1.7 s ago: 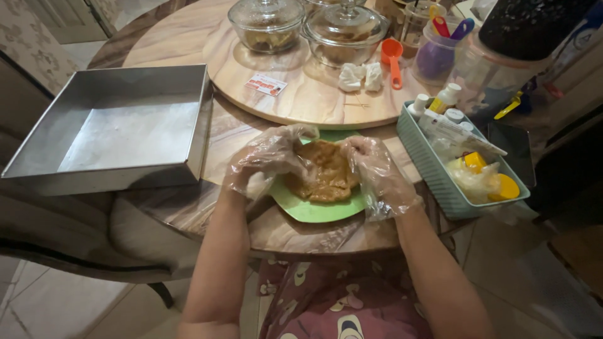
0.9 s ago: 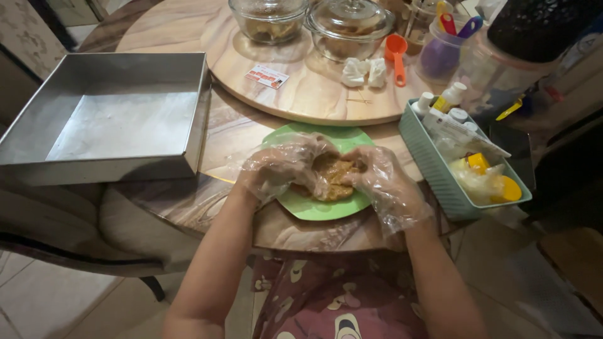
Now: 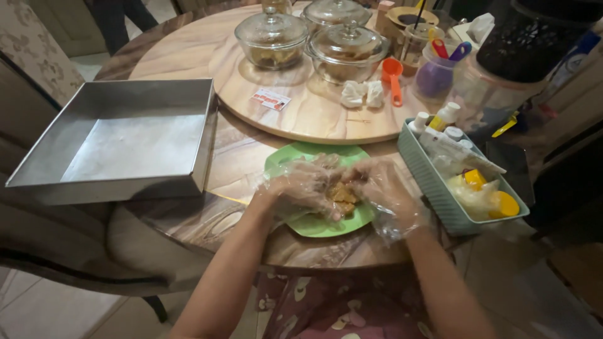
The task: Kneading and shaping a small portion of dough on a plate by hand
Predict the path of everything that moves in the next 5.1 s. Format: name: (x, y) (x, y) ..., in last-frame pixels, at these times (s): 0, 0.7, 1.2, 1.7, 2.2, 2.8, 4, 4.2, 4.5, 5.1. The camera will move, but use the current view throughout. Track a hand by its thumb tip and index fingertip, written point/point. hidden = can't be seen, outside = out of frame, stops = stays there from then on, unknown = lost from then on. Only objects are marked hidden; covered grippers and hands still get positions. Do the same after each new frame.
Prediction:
brown dough: (337, 196) (315, 187) (315, 187) (330, 194) (327, 193) (323, 195) (329, 208) (331, 208) (335, 199) (340, 200)
left hand: (343, 223)/(354, 162) (366, 185)/(367, 173) (382, 233)/(387, 227) (336, 201)/(330, 184) (326, 168)/(317, 163) (311, 182)/(304, 175) (304, 197)/(303, 195) (309, 204)/(304, 202) (319, 198)/(317, 184) (312, 188)/(310, 184)
right hand: (347, 188)/(345, 186) (348, 118)/(382, 95) (392, 132)/(355, 120) (339, 199)/(339, 177) (334, 182)/(336, 170) (313, 184)/(320, 165) (308, 198)/(315, 188) (314, 192)/(314, 187) (320, 175)/(320, 168) (329, 171)/(329, 172)

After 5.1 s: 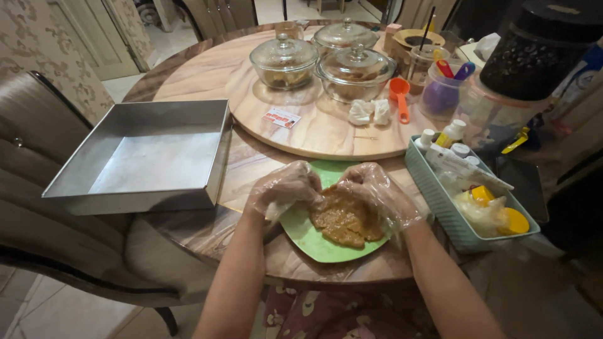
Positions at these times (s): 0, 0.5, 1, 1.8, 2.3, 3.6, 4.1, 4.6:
brown dough: (346, 216) (339, 214) (339, 203) (338, 203) (338, 212) (330, 218) (333, 228) (334, 226)
green plastic plate: (334, 211) (334, 211) (334, 211) (334, 211) (334, 211) (325, 222) (330, 226) (330, 226)
left hand: (320, 204)/(318, 200) (325, 190)/(324, 185) (329, 191)/(326, 185) (316, 197)/(318, 191) (292, 195)/(291, 195) (305, 166)/(305, 168) (307, 197)/(307, 185) (323, 218)/(315, 208)
right hand: (336, 187)/(336, 188) (323, 188)/(323, 187) (329, 206)/(333, 174) (327, 193)/(334, 189) (328, 192)/(339, 197) (320, 191)/(320, 184) (322, 214)/(330, 194) (311, 204)/(316, 198)

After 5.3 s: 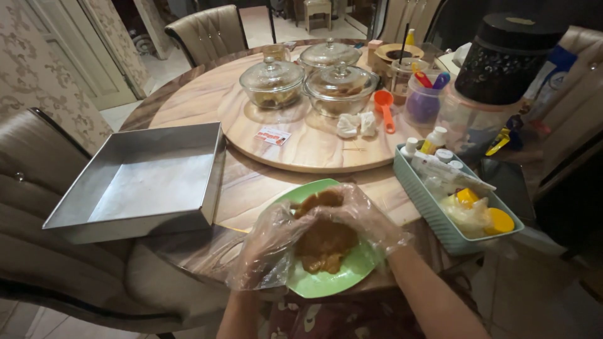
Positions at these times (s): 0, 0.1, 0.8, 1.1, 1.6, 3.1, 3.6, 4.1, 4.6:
left hand: (317, 212)/(309, 209) (304, 204)/(311, 201) (326, 223)/(323, 225) (325, 219)/(322, 228) (309, 222)/(320, 218) (308, 224)/(313, 214) (296, 221)/(296, 207) (309, 236)/(297, 201) (292, 227)/(294, 215)
right hand: (307, 212)/(308, 209) (312, 207)/(313, 208) (311, 206)/(309, 198) (319, 206)/(316, 200) (317, 206)/(315, 206) (319, 207)/(318, 208) (331, 207)/(328, 202) (308, 217)/(309, 208) (298, 217)/(299, 216)

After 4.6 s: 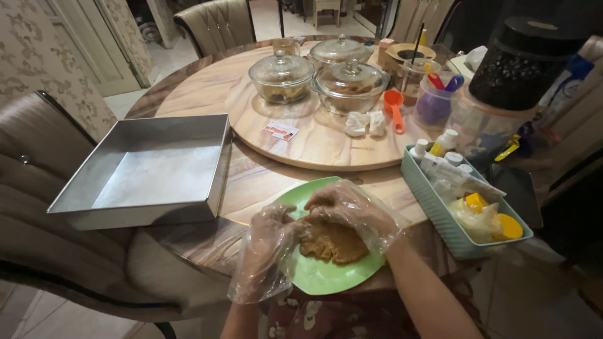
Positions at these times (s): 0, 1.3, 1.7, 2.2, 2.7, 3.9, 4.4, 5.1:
brown dough: (332, 236) (334, 237) (335, 237) (343, 238) (344, 237) (338, 238) (338, 239) (333, 235)
left hand: (301, 225)/(302, 213) (306, 213)/(290, 202) (320, 228)/(311, 214) (342, 228)/(328, 229) (339, 237)/(335, 235) (326, 213)/(321, 220) (321, 216)/(317, 223) (331, 226)/(331, 210)
right hand: (306, 215)/(306, 214) (301, 233)/(298, 229) (317, 204)/(323, 208) (315, 213)/(318, 213) (325, 212)/(324, 212) (325, 204)/(327, 209) (326, 209)/(330, 215) (328, 229)/(334, 227)

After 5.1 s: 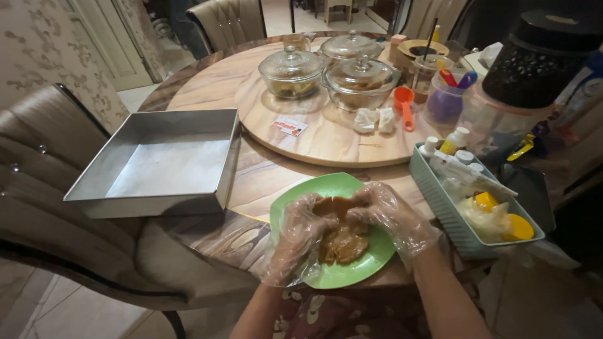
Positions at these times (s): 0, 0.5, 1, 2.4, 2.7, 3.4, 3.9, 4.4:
left hand: (339, 220)/(340, 204) (339, 210)/(333, 210) (338, 200)/(342, 201) (349, 202)/(348, 200) (339, 202)/(345, 202) (338, 229)/(325, 195) (316, 232)/(326, 190) (310, 245)/(317, 236)
right hand: (336, 223)/(342, 222) (343, 219)/(348, 201) (352, 204)/(343, 194) (345, 207)/(351, 198) (342, 204)/(343, 195) (335, 203)/(339, 191) (336, 216)/(340, 188) (341, 266)/(336, 238)

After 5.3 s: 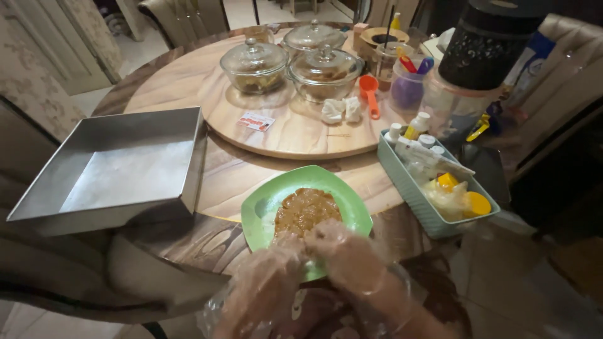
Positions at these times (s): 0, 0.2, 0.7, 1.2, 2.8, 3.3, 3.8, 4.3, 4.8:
left hand: (291, 252)/(303, 248) (291, 259)/(297, 262) (294, 239)/(298, 249) (331, 252)/(321, 232) (280, 260)/(289, 258) (290, 231)/(294, 239) (291, 208)/(297, 218) (304, 217)/(302, 211) (302, 196)/(296, 189)
right hand: (317, 244)/(303, 240) (324, 242)/(317, 240) (340, 214)/(323, 215) (330, 235)/(323, 221) (375, 208)/(334, 210) (318, 233)/(304, 222) (312, 218)/(303, 217) (322, 206)/(312, 209) (311, 185)/(314, 199)

